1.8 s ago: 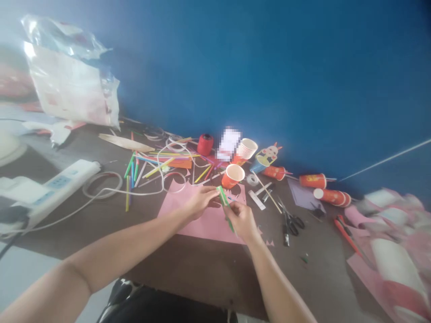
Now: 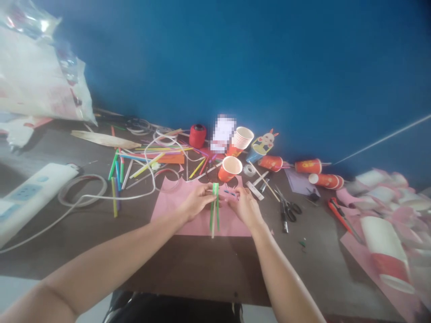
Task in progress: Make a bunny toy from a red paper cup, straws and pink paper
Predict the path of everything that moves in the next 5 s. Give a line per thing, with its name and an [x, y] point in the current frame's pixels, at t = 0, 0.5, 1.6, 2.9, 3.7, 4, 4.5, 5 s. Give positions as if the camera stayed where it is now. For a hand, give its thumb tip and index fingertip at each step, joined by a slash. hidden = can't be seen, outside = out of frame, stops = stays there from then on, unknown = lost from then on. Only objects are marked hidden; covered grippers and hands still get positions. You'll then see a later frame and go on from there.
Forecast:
bundle of green and pale straws: [215, 207] [212, 205] [214, 199] [207, 218] [206, 206] [204, 206] [206, 206] [209, 207]
roll of clear tape: [249, 170] [249, 170] [249, 170] [249, 170] [249, 170] [249, 169] [256, 167] [235, 201]
left hand: [222, 197]/[224, 189] [220, 196]/[222, 191] [218, 195]/[221, 189] [228, 208]/[223, 214] [221, 198]/[219, 203] [220, 197]/[218, 202] [220, 196]/[217, 201] [225, 196]/[226, 198]
right hand: [229, 200]/[233, 193] [228, 198]/[234, 190] [210, 211]/[216, 223] [224, 199]/[225, 207] [246, 183]/[242, 182] [251, 175]/[250, 171] [259, 170]/[252, 172] [246, 197]/[234, 197]

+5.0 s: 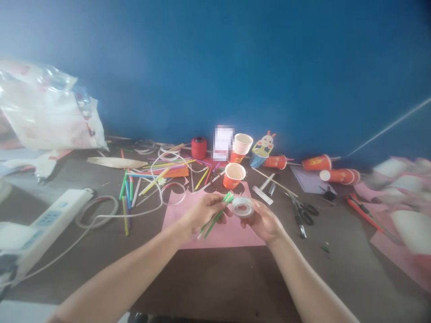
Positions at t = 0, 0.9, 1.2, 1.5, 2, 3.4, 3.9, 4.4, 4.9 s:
bundle of green and pale straws: [216, 215] [218, 219] [218, 218] [217, 216] [219, 218] [222, 218] [220, 226] stops
right hand: [252, 201]/[241, 203] [250, 209]/[239, 204] [250, 209]/[241, 207] [249, 210]/[241, 208] [243, 211]/[236, 211] [233, 218]/[241, 215] [231, 218]/[241, 218] [229, 219]/[238, 216] [231, 217]/[241, 219]

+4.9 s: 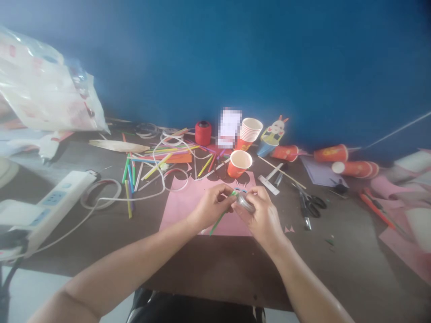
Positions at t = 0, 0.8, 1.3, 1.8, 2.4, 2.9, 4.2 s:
roll of clear tape: [244, 203] [245, 194] [239, 189] [235, 193] [236, 195] [239, 194] [241, 193]
left hand: [238, 197]/[234, 199] [241, 202]/[234, 200] [239, 207]/[237, 204] [242, 212]/[240, 213] [237, 204]/[237, 203] [233, 198]/[231, 199] [234, 194]/[228, 196]
right hand: [234, 206]/[244, 209] [245, 208]/[240, 200] [243, 204]/[237, 194] [249, 207]/[236, 199] [241, 209]/[234, 197] [238, 205]/[235, 197] [239, 202]/[237, 194]

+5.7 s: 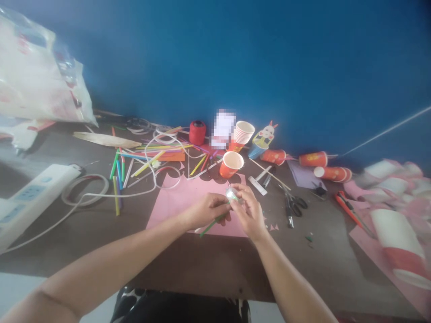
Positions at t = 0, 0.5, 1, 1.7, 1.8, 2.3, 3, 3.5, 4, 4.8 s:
bundle of green and pale straws: [215, 221] [217, 223] [219, 215] [213, 207] [213, 207] [218, 214] [217, 213] [219, 217] [221, 214] [222, 213]
roll of clear tape: [232, 196] [233, 197] [237, 196] [255, 169] stops
left hand: [236, 206]/[232, 215] [237, 208]/[233, 216] [234, 204]/[232, 208] [223, 192]/[223, 193] [222, 192]/[224, 192] [230, 200]/[229, 203] [230, 199]/[229, 205] [232, 205]/[232, 210] [233, 206]/[232, 211] [234, 207]/[232, 208]
right hand: [233, 201]/[233, 201] [234, 199]/[233, 203] [236, 197]/[234, 197] [255, 171]/[254, 166] [254, 172]/[253, 169] [227, 187]/[227, 195] [226, 191]/[227, 200] [225, 191]/[226, 201] [224, 192]/[226, 202] [225, 190]/[231, 201]

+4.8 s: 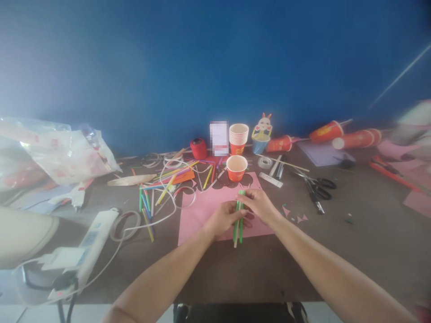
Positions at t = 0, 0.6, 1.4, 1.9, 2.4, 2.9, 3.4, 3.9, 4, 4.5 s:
bundle of green and pale straws: [239, 218] [239, 219] [228, 199] [230, 206] [230, 210] [228, 212] [234, 205] stops
left hand: [248, 209]/[248, 210] [245, 204]/[248, 208] [229, 194]/[232, 193] [231, 195]/[232, 198] [229, 195]/[231, 198] [229, 194]/[232, 200] [231, 196]/[232, 190] [234, 198]/[235, 194] [232, 197]/[233, 196] [232, 198]/[233, 198]
right hand: [236, 195]/[245, 204] [241, 190]/[244, 198] [233, 207]/[235, 210] [234, 208]/[238, 210] [237, 209]/[235, 207] [240, 208]/[238, 206] [237, 208]/[237, 207] [238, 209]/[238, 208] [237, 209]/[238, 208] [236, 210]/[235, 210]

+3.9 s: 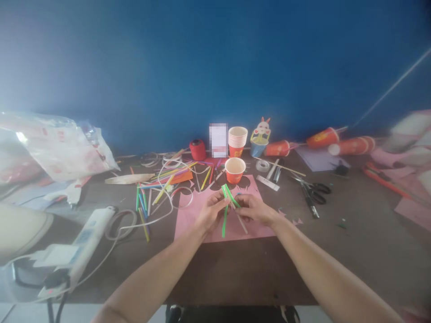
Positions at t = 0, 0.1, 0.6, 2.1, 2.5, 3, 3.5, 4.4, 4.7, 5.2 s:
bundle of green and pale straws: [230, 209] [231, 208] [232, 209] [272, 152] [251, 171] [232, 205] stops
red paper cup: [234, 170] [234, 170] [234, 170] [235, 174] [210, 175] [207, 181] [207, 181] [201, 181] stops
black-handled scissors: [314, 190] [314, 190] [314, 190] [314, 190] [314, 190] [314, 190] [305, 186] [261, 223] [228, 220] [225, 218]
left hand: [230, 199]/[232, 195] [229, 198]/[230, 198] [229, 200]/[230, 199] [240, 183]/[231, 163] [206, 173]/[206, 167] [198, 176]/[206, 174] [203, 178]/[211, 174] [196, 177]/[205, 175] [195, 177]/[204, 176] [192, 177]/[204, 177]
right hand: [234, 211]/[234, 210] [233, 210]/[234, 210] [233, 212]/[231, 212] [264, 155]/[267, 157] [248, 173]/[249, 174] [243, 192]/[243, 191] [309, 184]/[307, 184] [261, 221]/[261, 217] [228, 218]/[234, 223] [227, 218]/[231, 224]

